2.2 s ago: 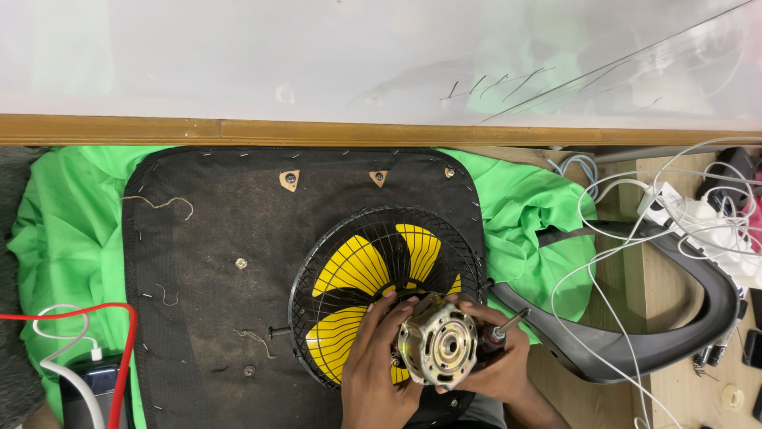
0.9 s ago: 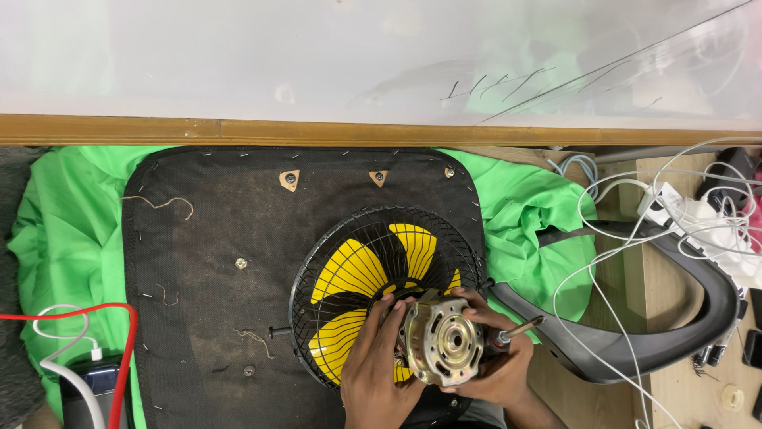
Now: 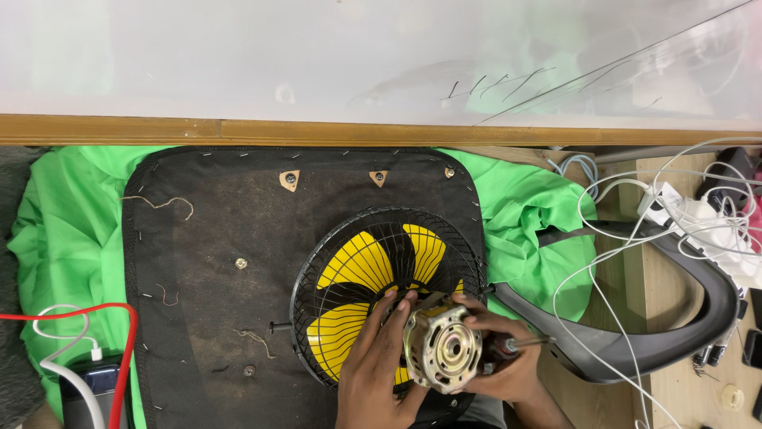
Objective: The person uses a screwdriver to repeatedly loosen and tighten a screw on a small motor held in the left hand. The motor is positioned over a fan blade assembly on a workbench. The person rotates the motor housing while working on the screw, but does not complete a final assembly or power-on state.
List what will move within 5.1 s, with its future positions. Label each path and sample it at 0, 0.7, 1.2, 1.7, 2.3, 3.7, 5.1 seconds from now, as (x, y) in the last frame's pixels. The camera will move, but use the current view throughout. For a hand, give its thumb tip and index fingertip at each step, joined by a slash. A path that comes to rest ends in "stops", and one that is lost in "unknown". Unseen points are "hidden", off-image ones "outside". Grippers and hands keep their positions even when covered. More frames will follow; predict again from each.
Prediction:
screwdriver with red and black handle: (510, 346) (498, 306) (499, 301) (490, 310) (488, 310) (497, 302) (499, 323)
left hand: (430, 373)/(401, 300) (412, 361)/(383, 316) (437, 383)/(403, 317) (431, 377)/(407, 329) (436, 383)/(411, 342) (399, 356)/(366, 310) (389, 351)/(382, 322)
right hand: (454, 385)/(472, 321) (480, 361)/(467, 294) (472, 344)/(468, 303) (458, 361)/(459, 295) (467, 344)/(458, 300) (473, 327)/(470, 316) (465, 362)/(472, 346)

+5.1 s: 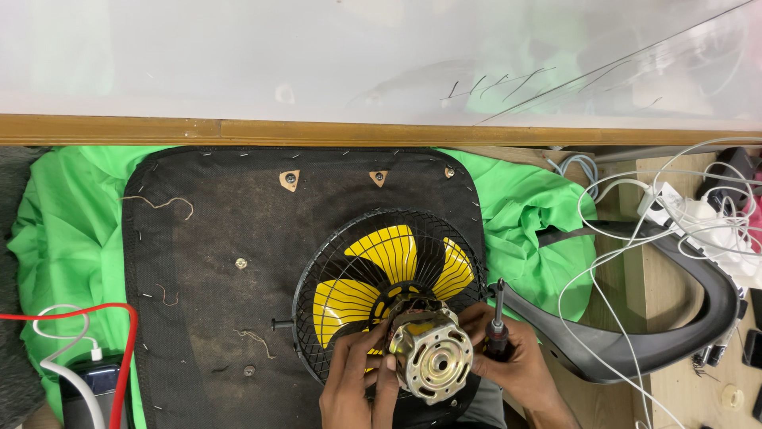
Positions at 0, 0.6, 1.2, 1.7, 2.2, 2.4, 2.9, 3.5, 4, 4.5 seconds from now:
screwdriver with red and black handle: (498, 324) (473, 332) (477, 336) (477, 338) (477, 338) (478, 342) (478, 348) (481, 358) stops
left hand: (387, 352)/(381, 323) (384, 355)/(380, 319) (384, 357)/(384, 305) (389, 398)/(383, 300) (391, 359)/(383, 294) (410, 353)/(365, 287) (419, 357)/(371, 289) (433, 356)/(374, 315) (432, 361)/(373, 318) (413, 354)/(387, 308)
right hand: (464, 363)/(471, 347) (446, 376)/(447, 297) (446, 379)/(445, 307) (444, 381)/(446, 310) (444, 382)/(446, 308) (441, 381)/(448, 310) (439, 385)/(451, 311) (428, 381)/(459, 316) (431, 380)/(457, 317) (435, 376)/(453, 309)

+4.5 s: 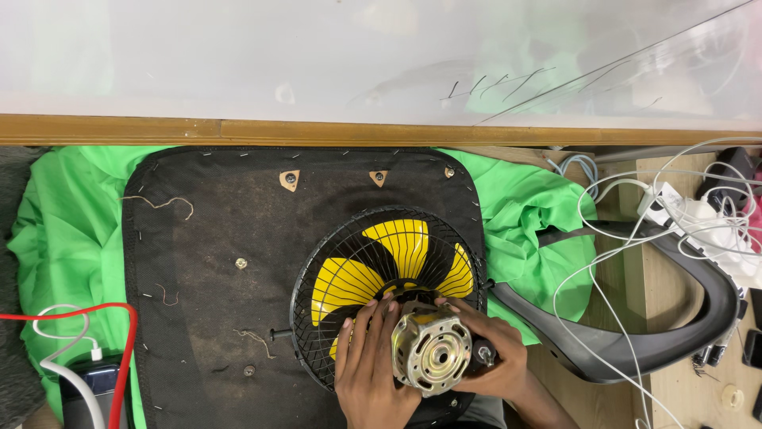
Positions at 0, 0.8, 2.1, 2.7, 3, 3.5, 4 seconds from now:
screwdriver with red and black handle: (485, 354) (488, 364) (491, 340) (483, 311) (486, 302) (490, 309) (479, 308)
left hand: (413, 354)/(387, 308) (421, 350)/(380, 308) (434, 361)/(412, 307) (442, 367)/(379, 305) (444, 378)/(384, 313) (446, 388)/(392, 323) (433, 377)/(385, 325)
right hand: (435, 376)/(453, 309) (442, 373)/(461, 313) (457, 361)/(464, 295) (470, 358)/(458, 314) (471, 366)/(460, 313) (471, 379)/(464, 319) (456, 385)/(455, 313)

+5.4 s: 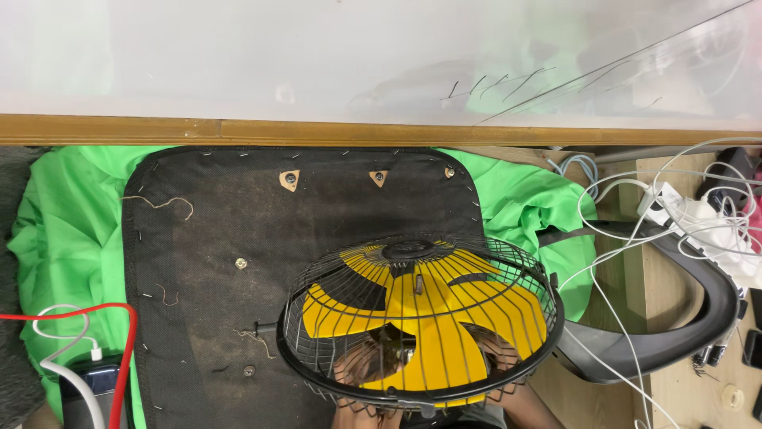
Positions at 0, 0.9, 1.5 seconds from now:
caged yellow-blade fan with metal motor: (420, 324) (427, 321) (429, 346)
left hand: (399, 397)/(392, 369) (413, 381)/(399, 344) (450, 405)/(415, 371)
right hand: (466, 365)/(478, 344) (448, 378)/(447, 368) (494, 406)/(485, 347)

